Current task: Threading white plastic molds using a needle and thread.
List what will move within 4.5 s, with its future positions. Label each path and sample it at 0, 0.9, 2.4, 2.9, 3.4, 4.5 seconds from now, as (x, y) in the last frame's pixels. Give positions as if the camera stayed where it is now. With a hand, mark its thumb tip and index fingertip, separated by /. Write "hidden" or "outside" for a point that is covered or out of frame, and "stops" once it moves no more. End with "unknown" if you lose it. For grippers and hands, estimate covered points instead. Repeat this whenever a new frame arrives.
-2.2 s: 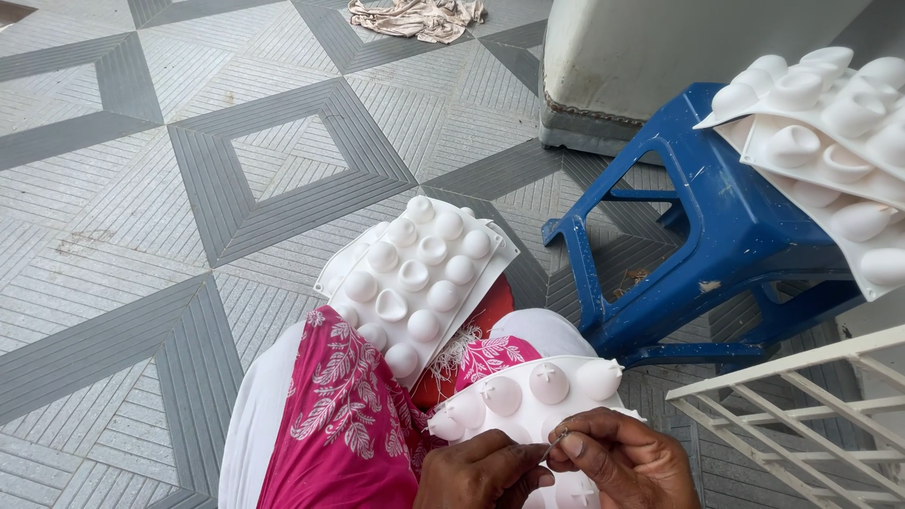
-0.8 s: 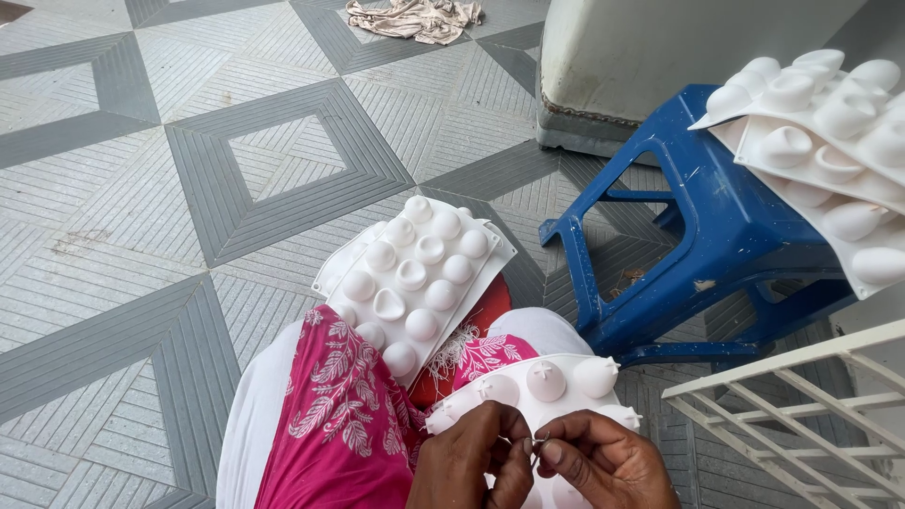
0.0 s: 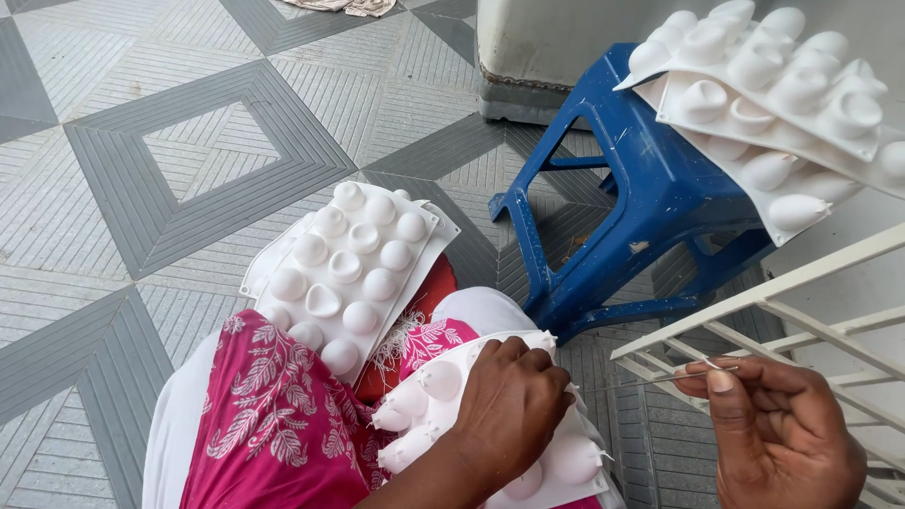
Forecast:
white silicone mold with pointed cavities: (474, 431) (495, 421) (479, 415) (495, 427) (481, 421) (484, 423)
long metal needle: (672, 378) (630, 381) (598, 416) (646, 363) (571, 325) (454, 340)
short white thread: (715, 366) (685, 369) (501, 378) (521, 390) (490, 382) hidden
left hand: (556, 400)/(554, 388) (546, 401)/(540, 391) (506, 379)/(497, 375) (527, 395)/(519, 383) (496, 387)/(491, 381) (490, 351)/(488, 382)
right hand: (724, 371)/(732, 365) (699, 377)/(707, 372) (612, 427)/(612, 416) (662, 431)/(658, 410) (600, 402)/(598, 371) (546, 427)/(538, 412)

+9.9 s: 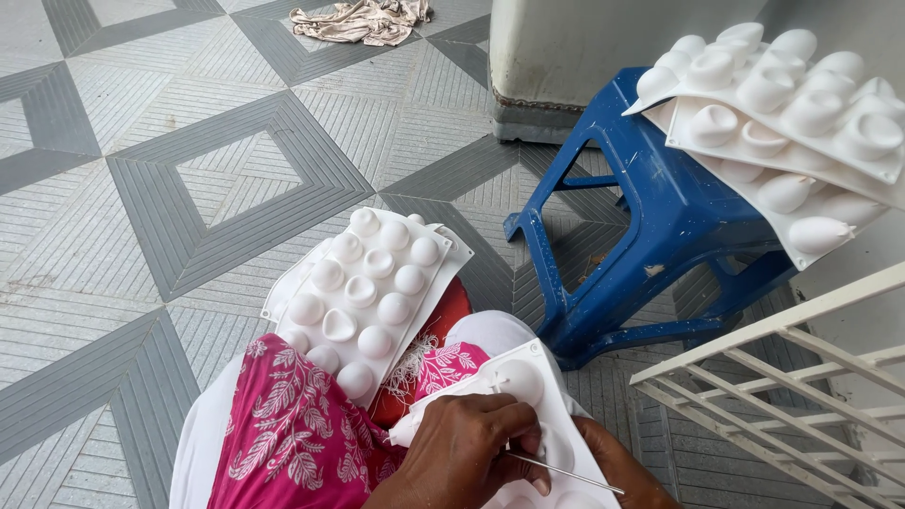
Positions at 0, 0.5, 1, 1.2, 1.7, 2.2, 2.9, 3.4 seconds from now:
long metal needle: (563, 471) (557, 468) (545, 450) (530, 444) (455, 394) (456, 399) (494, 415) (468, 403)
left hand: (544, 483)/(523, 454) (522, 455)/(528, 440) (502, 445)/(529, 428) (502, 453)/(529, 427) (497, 433)/(502, 427) (494, 427)/(506, 433) (520, 450)/(521, 425) (514, 447)/(510, 430)

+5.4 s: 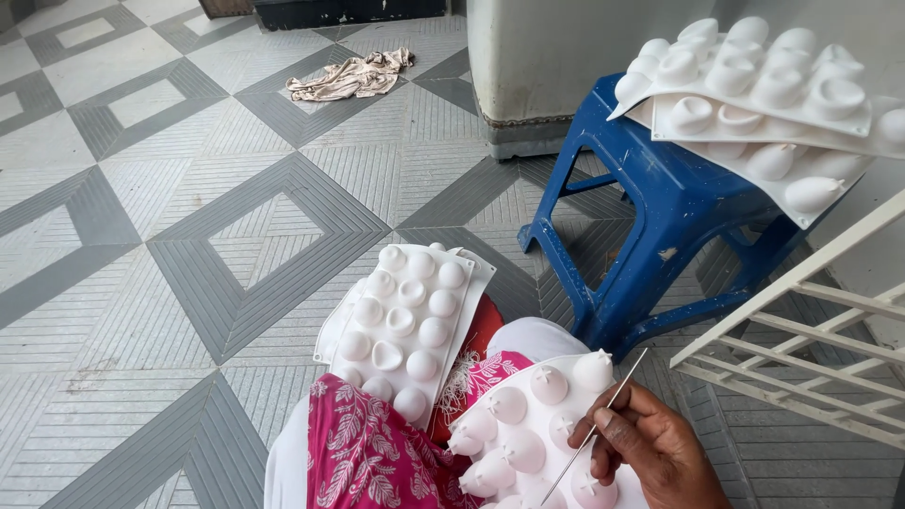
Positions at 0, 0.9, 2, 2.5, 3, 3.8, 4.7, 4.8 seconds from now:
long metal needle: (595, 426) (618, 414) (360, 459) (363, 445) (446, 428) (498, 417) (532, 430) (533, 431)
short white thread: hidden hidden hidden (421, 356) (464, 381) (553, 432) (568, 449) (569, 449)
right hand: (608, 409)/(595, 415) (624, 406)/(611, 411) (422, 412)/(429, 403) (421, 375)/(422, 371) (496, 438)/(502, 433) (556, 429)/(549, 435) (567, 419)/(565, 413) (566, 418)/(566, 412)

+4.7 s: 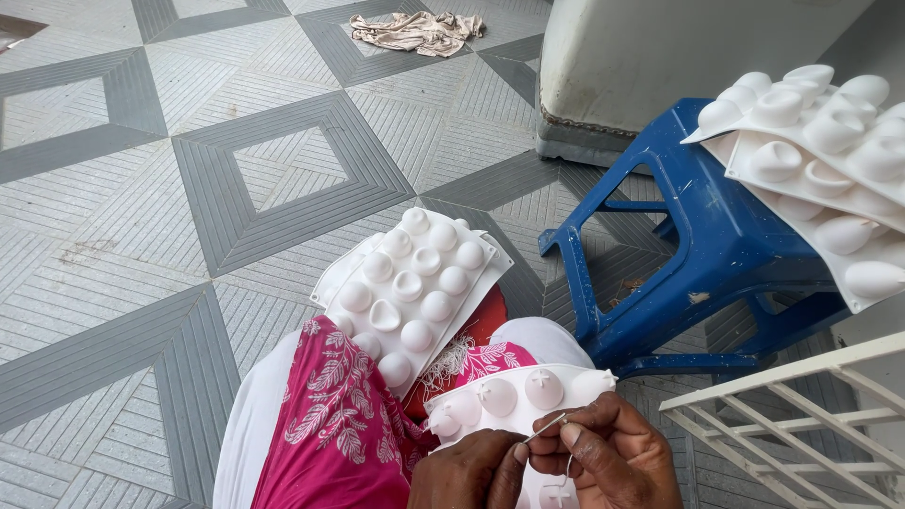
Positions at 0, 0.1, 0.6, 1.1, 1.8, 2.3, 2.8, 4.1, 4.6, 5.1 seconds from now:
white silicone mold with pointed cavities: (520, 421) (520, 421) (520, 421) (520, 421) (520, 421) (520, 421) (520, 421) (554, 448) stops
long metal needle: (539, 431) (539, 432) (538, 433) (540, 435) (540, 441) (539, 441) (539, 441) (693, 376) (690, 378) (671, 378)
short white thread: (568, 460) (569, 460) (570, 461) (569, 462) (558, 425) (549, 431) (540, 438) (762, 381) (760, 385) (717, 383)
left hand: (519, 448)/(523, 439) (520, 448)/(524, 441) (520, 449)/(522, 440) (523, 453)/(520, 444) (531, 436)/(525, 419) (546, 465)/(529, 439) (528, 437)/(513, 425) (601, 383)/(596, 378) (603, 382)/(598, 375) (599, 396)/(599, 380)
right hand: (574, 430)/(573, 424) (574, 429)/(575, 423) (573, 434)/(575, 430) (573, 430)/(570, 426) (568, 426)/(553, 423) (548, 449)/(538, 439) (549, 449)/(534, 444) (754, 380)/(769, 373) (750, 385)/(764, 375) (711, 385)/(722, 371)

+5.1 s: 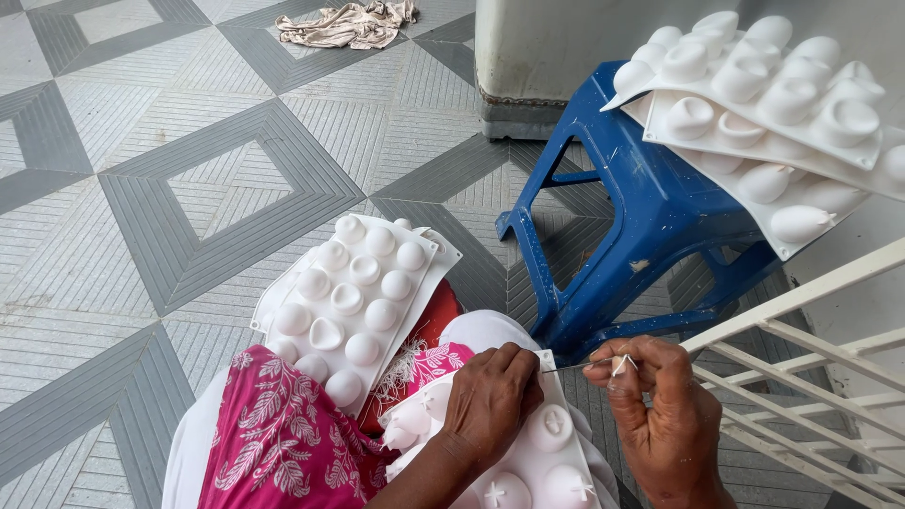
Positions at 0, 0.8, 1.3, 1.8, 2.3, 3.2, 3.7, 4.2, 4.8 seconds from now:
white silicone mold with pointed cavities: (498, 445) (475, 450) (473, 454) (484, 452) (486, 456) (486, 476) (486, 475) (484, 468) (473, 465)
long metal needle: (583, 365) (474, 375) (474, 369) (504, 387) (532, 390) (609, 402) (644, 407) (557, 371) (557, 340)
short white thread: (625, 363) (477, 382) (472, 380) (495, 383) (515, 384) (515, 410) (518, 405) (555, 395) (562, 389)
left hand: (531, 389)/(528, 373) (476, 391)/(470, 382) (490, 394)/(480, 386) (482, 352)/(499, 373) (513, 406)/(514, 375) (513, 418)/(513, 387) (517, 409)/(514, 387) (537, 438)/(533, 389) (531, 434)/(527, 392)
right hand: (619, 367)/(630, 350) (536, 379)/(519, 366) (537, 412)/(519, 374) (553, 417)/(541, 378) (580, 431)/(566, 417) (630, 480)/(626, 487) (661, 456)/(662, 432) (564, 409)/(563, 387) (575, 393)/(576, 383)

